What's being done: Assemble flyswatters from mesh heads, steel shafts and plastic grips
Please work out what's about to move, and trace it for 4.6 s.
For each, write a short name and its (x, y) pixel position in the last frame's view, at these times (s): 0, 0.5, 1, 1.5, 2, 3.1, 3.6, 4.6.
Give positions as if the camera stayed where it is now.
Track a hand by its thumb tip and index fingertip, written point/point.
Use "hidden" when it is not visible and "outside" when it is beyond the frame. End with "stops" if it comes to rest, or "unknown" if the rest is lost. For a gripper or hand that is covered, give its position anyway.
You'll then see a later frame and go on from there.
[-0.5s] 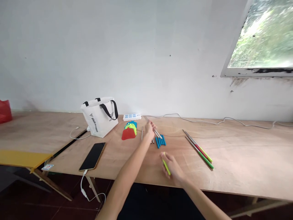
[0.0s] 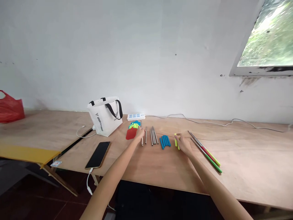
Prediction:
steel shaft: hidden hidden (194, 139) (197, 139) (199, 132) (145, 135) (148, 134) hidden
pair of steel shafts: (195, 141) (195, 141) (195, 141) (195, 141) (195, 141) (194, 141) (195, 142) (167, 138)
yellow plastic grip: (214, 159) (214, 158) (213, 156) (213, 155) (210, 147) (177, 142) stops
red plastic grip: (205, 150) (205, 150) (205, 150) (205, 150) (205, 150) hidden (206, 150) (178, 155)
green plastic grip: (214, 165) (214, 165) (214, 165) (214, 165) (214, 165) hidden hidden (179, 153)
right hand: (175, 136)/(176, 136) (204, 154)/(205, 154) (210, 157)/(210, 155) (210, 153)/(212, 155) (208, 148)/(209, 151) (199, 150)/(201, 153) (206, 152)/(208, 154) (180, 155)/(184, 168)

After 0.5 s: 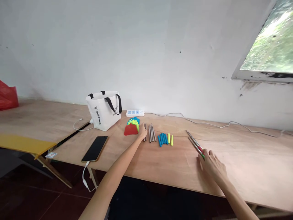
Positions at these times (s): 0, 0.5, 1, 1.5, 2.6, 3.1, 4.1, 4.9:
steel shaft: hidden (191, 139) (193, 139) (197, 132) (143, 132) (145, 131) hidden hidden
pair of steel shafts: (193, 141) (193, 141) (193, 141) (193, 141) (191, 140) (191, 141) (166, 136) (158, 133)
yellow plastic grip: (209, 158) (208, 156) (208, 155) (206, 147) (174, 141) stops
red plastic grip: (201, 150) (201, 150) (201, 150) (201, 150) hidden (202, 150) (174, 154) (164, 170)
green plastic grip: (202, 156) (202, 156) (202, 156) (202, 156) hidden hidden (177, 151) (163, 154)
left hand: (147, 128)/(145, 121) (151, 127)/(152, 121) (166, 136)/(169, 131) (175, 139)/(175, 136) (143, 135)/(143, 125) (147, 139)/(149, 132) (169, 137)/(169, 138) (159, 125)/(158, 133)
right hand: (199, 154)/(201, 154) (205, 157)/(205, 155) (205, 153)/(207, 155) (204, 148)/(204, 151) (195, 150)/(196, 153) (201, 152)/(203, 154) (176, 154)/(179, 166) (161, 159)/(160, 168)

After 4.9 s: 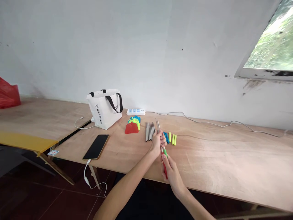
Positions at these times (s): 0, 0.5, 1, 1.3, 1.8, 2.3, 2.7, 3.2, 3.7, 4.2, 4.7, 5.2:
pair of steel shafts: (160, 132) (141, 130) (146, 133) hidden hidden hidden hidden hidden hidden hidden hidden hidden
red plastic grip: (165, 169) (182, 139) (177, 142) (177, 141) hidden hidden hidden hidden hidden hidden hidden hidden
green plastic grip: (165, 153) (184, 138) (179, 141) (179, 142) hidden hidden hidden hidden hidden hidden hidden hidden
left hand: (160, 124)/(159, 132) (144, 125)/(145, 128) (147, 127)/(145, 122) (150, 131)/(148, 127) (161, 141)/(161, 133) (162, 142)/(161, 134) (161, 142)/(161, 134) (163, 142)/(163, 134) stops
right hand: (162, 158)/(161, 167) (180, 135)/(180, 139) (182, 138)/(181, 137) (171, 145)/(174, 134) (166, 145)/(164, 132) (165, 145)/(162, 134) (164, 144)/(161, 134) (164, 143)/(160, 135) (165, 143)/(161, 136) (166, 140)/(162, 134) (171, 134)/(168, 128) (174, 139)/(177, 131)

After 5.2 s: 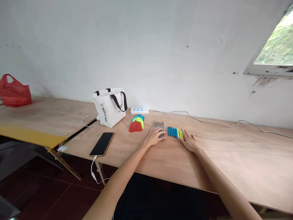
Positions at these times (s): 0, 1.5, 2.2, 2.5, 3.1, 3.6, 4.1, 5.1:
left hand: (166, 138)/(166, 134) (156, 140)/(154, 133) (156, 138)/(155, 134) (157, 138)/(155, 134) (155, 138)/(155, 133) (156, 138)/(155, 134) (156, 138)/(155, 133) (144, 130)/(140, 125)
right hand: (178, 137)/(181, 129) (159, 138)/(162, 137) (159, 137)/(162, 137) (160, 138)/(162, 137) (162, 138)/(162, 136) (162, 138)/(163, 136) (163, 138)/(163, 136) (164, 139)/(163, 136)

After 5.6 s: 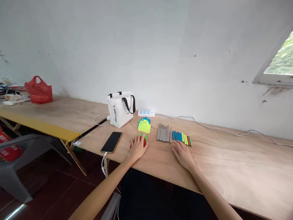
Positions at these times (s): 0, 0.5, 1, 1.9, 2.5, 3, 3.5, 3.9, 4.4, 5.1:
pair of steel shafts: (170, 134) (170, 134) (171, 135) (173, 161) (161, 154) stops
red plastic grip: (189, 141) (189, 141) (189, 141) (189, 141) (189, 141) (189, 141) (191, 142) (192, 144) (190, 147) (183, 152)
green plastic grip: (191, 141) (191, 141) (191, 141) (191, 141) (191, 141) (191, 141) (193, 142) (194, 144) (193, 148) (186, 154)
red mesh flyswatter head: (139, 143) (139, 144) (140, 144) (132, 146) stops
green mesh flyswatter head: (146, 139) (130, 144) (144, 141) (142, 144) stops
left hand: (147, 143)/(145, 135) (146, 144)/(145, 141) (146, 144)/(143, 137) (137, 151)/(141, 140) (164, 157)/(170, 155) stops
right hand: (173, 149)/(172, 142) (169, 147)/(167, 141) (171, 147)/(168, 142) (189, 176)/(181, 169) (175, 162)/(169, 156) (188, 154)/(187, 145) (189, 151)/(189, 143) (191, 153)/(190, 146) (185, 157)/(184, 150) (184, 158)/(181, 155)

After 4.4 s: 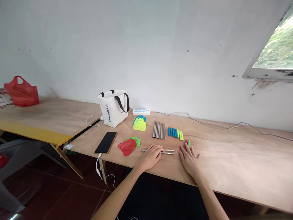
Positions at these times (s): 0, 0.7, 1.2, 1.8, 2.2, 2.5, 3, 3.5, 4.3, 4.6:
red plastic grip: (186, 143) (179, 148) (176, 150) (177, 150) (177, 150) (177, 150) (177, 151) (178, 152) (186, 153) (186, 153)
green plastic grip: (189, 144) (182, 150) (178, 148) (177, 147) (177, 147) (177, 147) (177, 147) (180, 151) (178, 152) (177, 152)
right hand: (181, 152)/(180, 146) (180, 153)/(177, 151) stops

